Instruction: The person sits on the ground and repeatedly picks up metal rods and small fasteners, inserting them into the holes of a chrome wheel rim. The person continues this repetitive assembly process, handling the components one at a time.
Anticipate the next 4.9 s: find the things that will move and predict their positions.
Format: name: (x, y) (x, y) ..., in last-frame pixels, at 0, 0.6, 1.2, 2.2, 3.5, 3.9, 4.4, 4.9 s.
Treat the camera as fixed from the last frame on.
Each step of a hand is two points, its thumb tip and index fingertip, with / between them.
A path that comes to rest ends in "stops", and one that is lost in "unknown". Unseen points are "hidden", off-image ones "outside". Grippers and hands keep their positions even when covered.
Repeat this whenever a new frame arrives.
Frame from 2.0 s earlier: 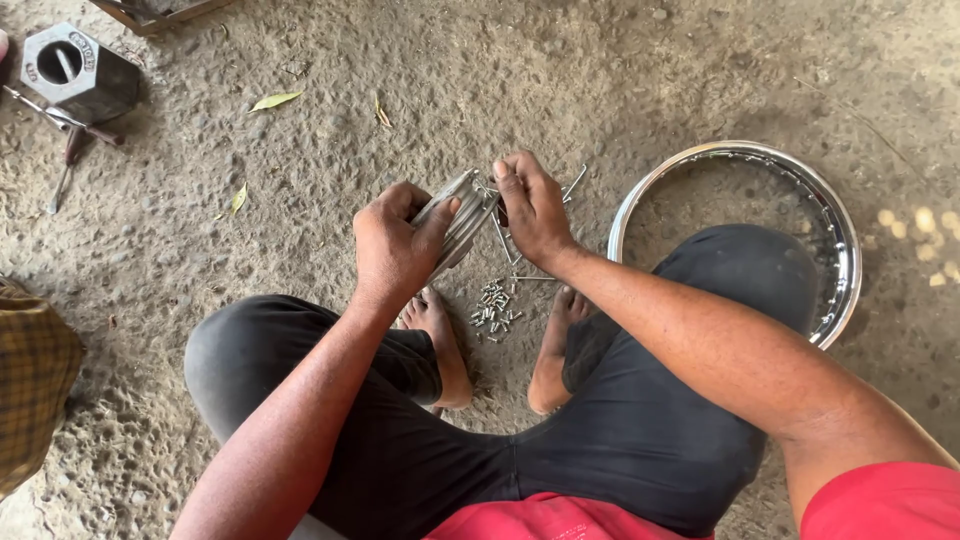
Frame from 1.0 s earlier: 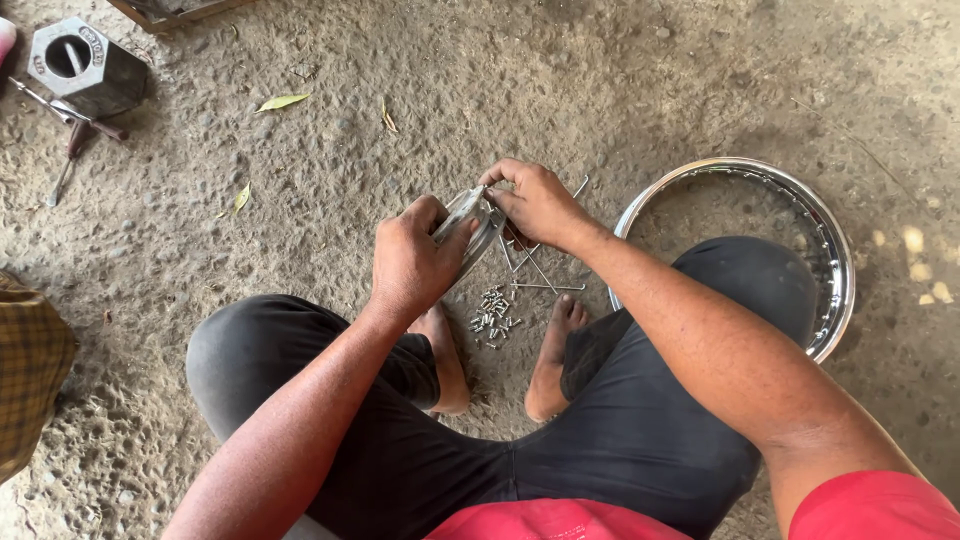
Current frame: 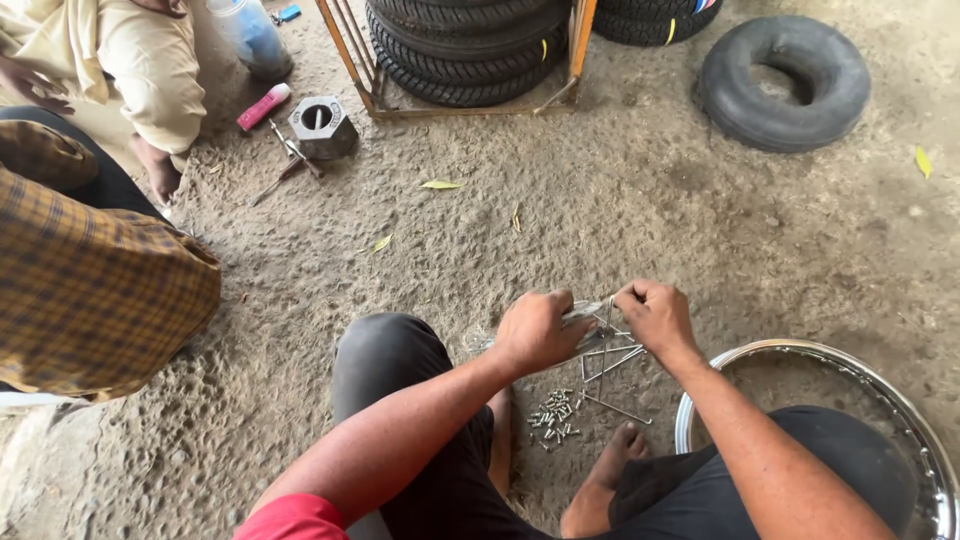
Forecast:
round metal wheel hub: (573, 321) (571, 351) (573, 337) (575, 346) (598, 373) (602, 383) (580, 359) (574, 350)
hooked metal spoke: (600, 306) (659, 301) hidden hidden hidden hidden hidden hidden
hooked metal spoke: hidden hidden hidden (638, 303) (606, 301) hidden hidden hidden
left hand: (589, 326)/(566, 324) (603, 361)/(579, 346) (591, 330)/(568, 319) (589, 342)/(567, 331) (606, 371)/(586, 357) (610, 388)/(592, 369) (589, 353)/(571, 343) (581, 339)/(565, 332)
right hand: (622, 295)/(619, 300) (658, 302)/(663, 302) (612, 333)/(599, 321) (680, 277)/(684, 279) (598, 298)/(601, 290) (608, 300)/(618, 303) (612, 328)/(606, 332) (605, 364)/(605, 341)

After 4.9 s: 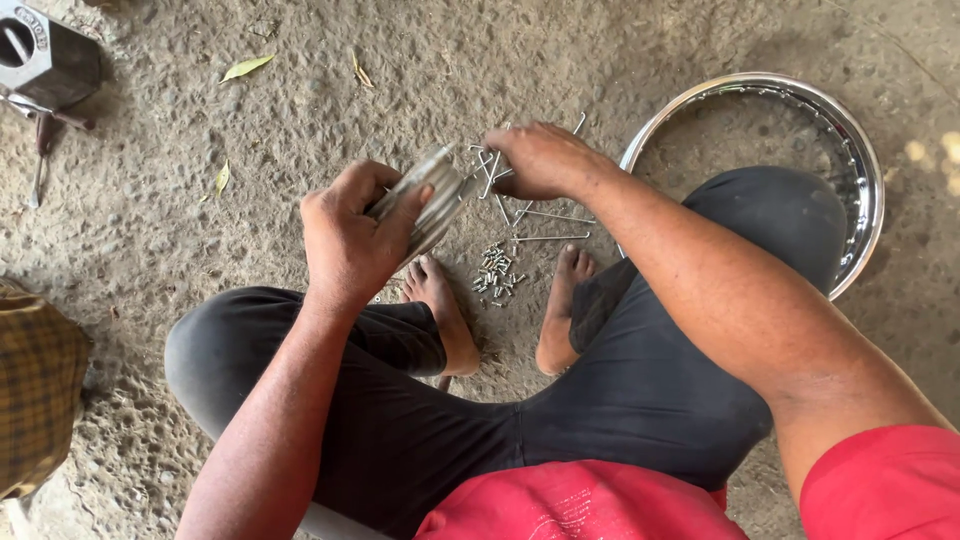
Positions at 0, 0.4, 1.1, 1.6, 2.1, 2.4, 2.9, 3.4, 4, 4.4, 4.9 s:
round metal wheel hub: (422, 207) (441, 212) (430, 205) (453, 206) (400, 185) (399, 189) (431, 209) (427, 196) (437, 192) (439, 204) (409, 162)
hooked metal spoke: hidden (494, 180) (517, 112) (493, 144) hidden hidden hidden hidden hidden hidden hidden
hooked metal spoke: hidden hidden hidden hidden hidden hidden (503, 161) (494, 80) (491, 88) hidden hidden
left hand: (423, 187)/(399, 186) (436, 189)/(414, 185) (426, 182)/(405, 183) (454, 200)/(433, 194) (393, 155)/(373, 160) (384, 153)/(372, 160) (431, 180)/(409, 179) (429, 174)/(407, 180) (437, 168)/(410, 174) (451, 180)/(428, 178) (421, 155)/(394, 150)
right hand: (498, 193)/(490, 162) (521, 173)/(511, 170) (511, 31)/(508, 26) (451, 91)/(459, 101) (479, 167)/(477, 161) (536, 180)/(522, 166) (526, 154)/(516, 145) (486, 34)/(487, 10) (493, 5)/outside (422, 151)/(415, 147) (489, 190)/(491, 201)

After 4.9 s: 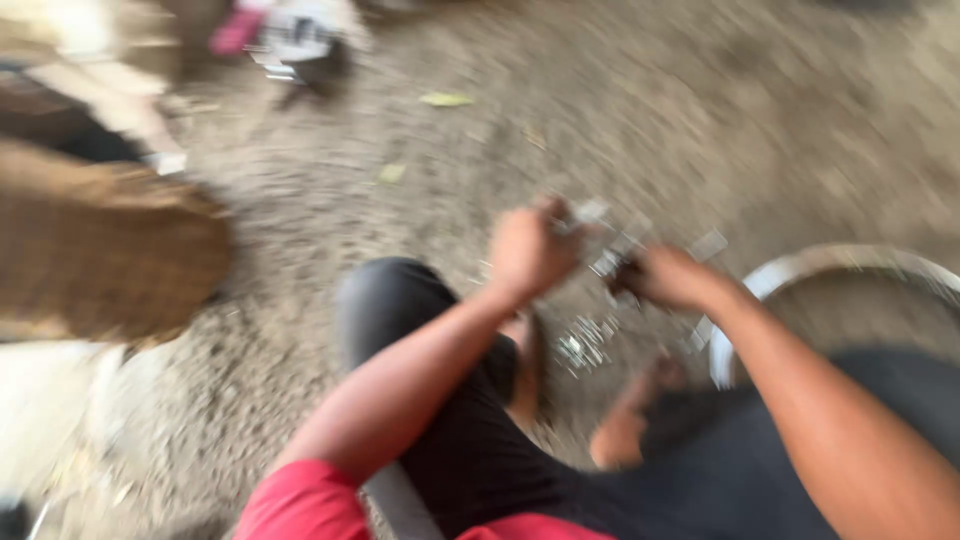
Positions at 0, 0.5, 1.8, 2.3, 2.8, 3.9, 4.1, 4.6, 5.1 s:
round metal wheel hub: (574, 233) (566, 237) (558, 247) (594, 277) (594, 306) (593, 286) (590, 269) (581, 260) (575, 255)
hooked metal spoke: hidden hidden (614, 223) (606, 214) (619, 196) hidden hidden hidden hidden
left hand: (587, 231)/(565, 219) (584, 218)/(558, 221) (570, 226)/(545, 225) (607, 277)/(580, 262) (600, 323)/(579, 297) (602, 294)/(576, 269) (603, 277)/(576, 255) (599, 248)/(568, 234) (599, 238)/(562, 235)
right hand: (619, 277)/(615, 286) (675, 296)/(689, 294) (637, 227)/(638, 223) (615, 226)/(630, 237) (616, 191)/(623, 211) (625, 275)/(620, 271) (639, 255)/(639, 250) (602, 297)/(608, 250) (592, 283)/(609, 252)

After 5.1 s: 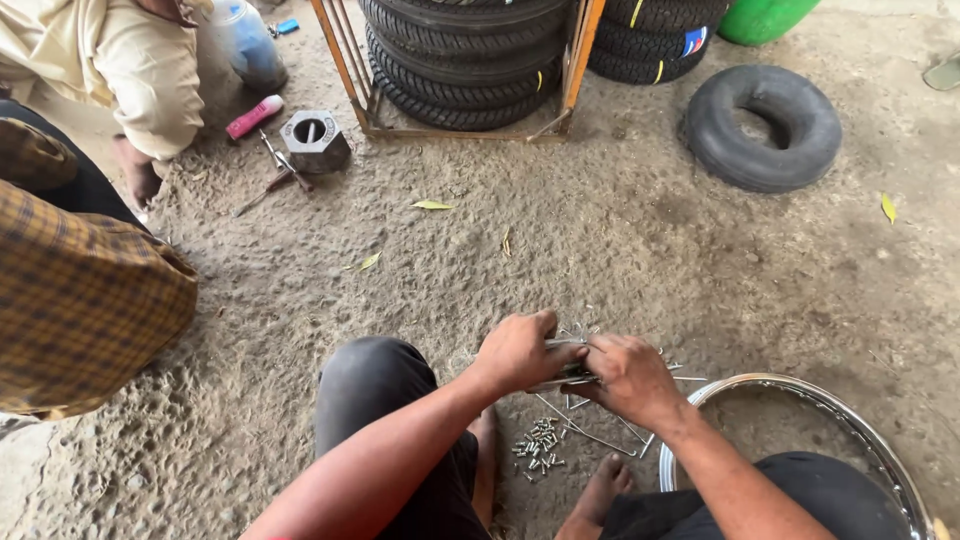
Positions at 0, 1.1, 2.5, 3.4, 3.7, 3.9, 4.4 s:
round metal wheel hub: (558, 361) (553, 364) (566, 378) (569, 387) (566, 385) (561, 382) (550, 359)
hooked metal spoke: hidden (630, 367) (602, 347) hidden hidden hidden hidden
hooked metal spoke: hidden hidden hidden hidden hidden (585, 373) (572, 352)
left hand: (580, 349)/(547, 342) (562, 353)/(542, 346) (575, 389)/(558, 365) (577, 389)/(558, 370) (574, 380)/(557, 364) (570, 375)/(550, 359) (574, 362)/(541, 345)
right hand: (571, 389)/(587, 362) (668, 373)/(676, 365) (591, 330)/(601, 352) (601, 393)/(587, 366) (593, 404)/(584, 389) (602, 390)/(601, 383) (570, 407)/(578, 417)

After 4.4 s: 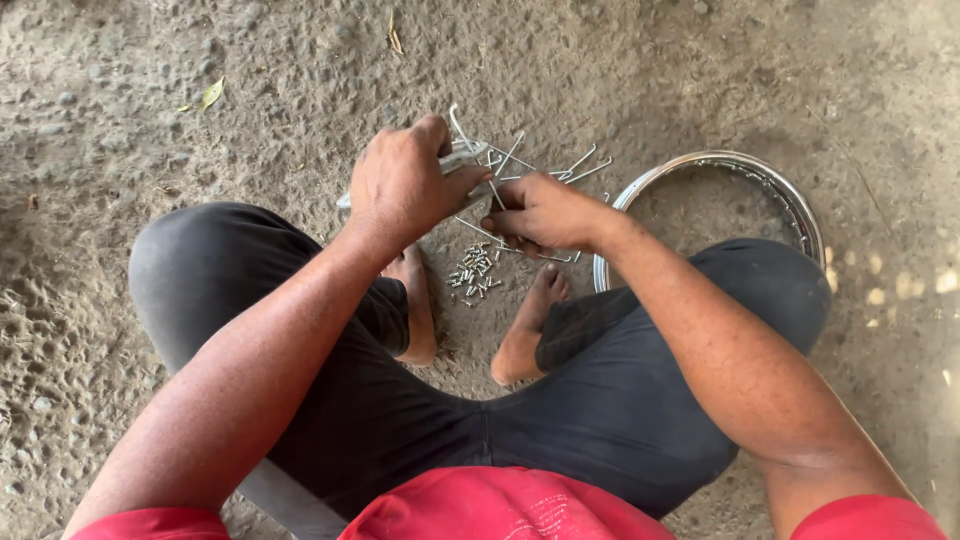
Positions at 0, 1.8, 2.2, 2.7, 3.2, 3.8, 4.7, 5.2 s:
round metal wheel hub: (450, 172) (473, 252) (461, 197) (481, 182) (460, 161) (480, 207) (474, 154) (480, 181)
left hand: (479, 171)/(437, 156) (493, 262)/(473, 226) (481, 198)/(445, 180) (478, 176)/(446, 161) (472, 152)/(444, 143) (495, 217)/(471, 196) (473, 170)/(448, 131) (484, 184)/(475, 150)

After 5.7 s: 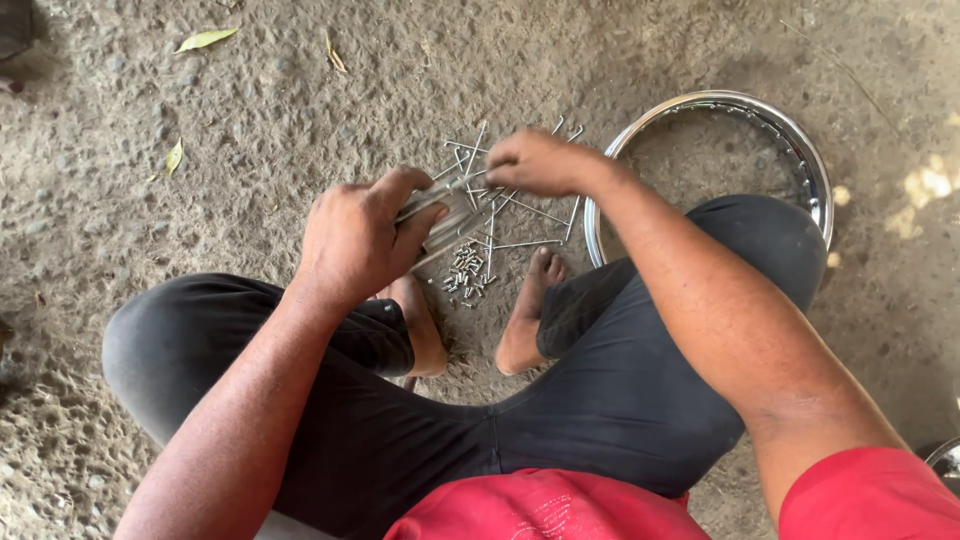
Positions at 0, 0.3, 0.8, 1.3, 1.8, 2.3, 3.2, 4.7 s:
round metal wheel hub: (438, 219) (412, 198) (425, 218) (395, 184) (392, 192) (435, 200) (407, 195) (411, 164)
hooked metal spoke: (468, 179) (493, 145) (457, 167) hidden hidden hidden hidden hidden
left hand: (438, 208)/(423, 184) (421, 196)/(397, 168) (439, 190)/(417, 172) (392, 160)/(374, 150) (386, 162)/(369, 158) (435, 190)/(419, 171) (423, 189)/(402, 166) (417, 154)/(397, 132)
right hand: (488, 178)/(498, 185) (508, 82)/(518, 85) (420, 159)/(427, 152) (464, 227)/(473, 238) (519, 246)/(530, 235) (490, 207)/(463, 175) (557, 114)/(542, 96) (476, 140)/(457, 101)

